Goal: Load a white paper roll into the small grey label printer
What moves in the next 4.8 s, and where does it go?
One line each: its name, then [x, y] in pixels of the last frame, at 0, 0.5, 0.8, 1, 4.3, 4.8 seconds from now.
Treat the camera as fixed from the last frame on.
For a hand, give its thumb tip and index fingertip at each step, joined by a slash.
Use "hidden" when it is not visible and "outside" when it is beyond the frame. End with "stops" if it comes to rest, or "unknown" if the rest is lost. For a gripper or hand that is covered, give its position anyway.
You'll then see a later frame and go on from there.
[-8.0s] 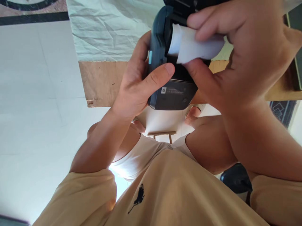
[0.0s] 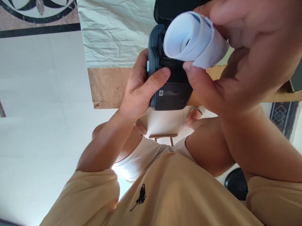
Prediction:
grey label printer: [170, 70] [169, 67] [169, 68] [169, 70] [179, 60] [177, 62]
left hand: [170, 70]/[166, 57] [172, 70]/[167, 59] [171, 71]/[167, 60] [171, 72]/[169, 58] [142, 44]/[174, 22] unknown

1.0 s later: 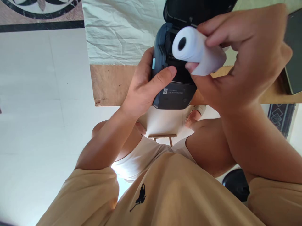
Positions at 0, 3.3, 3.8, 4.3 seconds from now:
grey label printer: [174, 68] [184, 58] [182, 59] [186, 67]
left hand: [177, 69]/[174, 56] [149, 40]/[181, 19] unknown

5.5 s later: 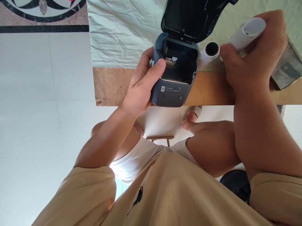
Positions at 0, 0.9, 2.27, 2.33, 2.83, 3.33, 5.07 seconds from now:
grey label printer: [176, 66] [175, 67] [175, 67] [175, 67] [175, 66] [173, 72] [178, 68]
thin white paper roll with wide black core: [208, 53] [208, 53] [208, 74] [209, 74] [210, 76] [192, 63] hidden
thick white paper roll with narrow core: [245, 35] [226, 40] stops
left hand: [161, 55]/[166, 50] [163, 58]/[168, 53] [162, 60]/[167, 53] [163, 61]/[168, 54] [163, 60]/[169, 54] [160, 65]/[171, 53] [169, 77]/[171, 58]
right hand: [216, 53]/[238, 34] [213, 64]/[223, 33] [200, 85]/[202, 69] [199, 85]/[203, 69] [200, 83]/[202, 71] [197, 73]/[191, 49] [183, 83]/[188, 56]

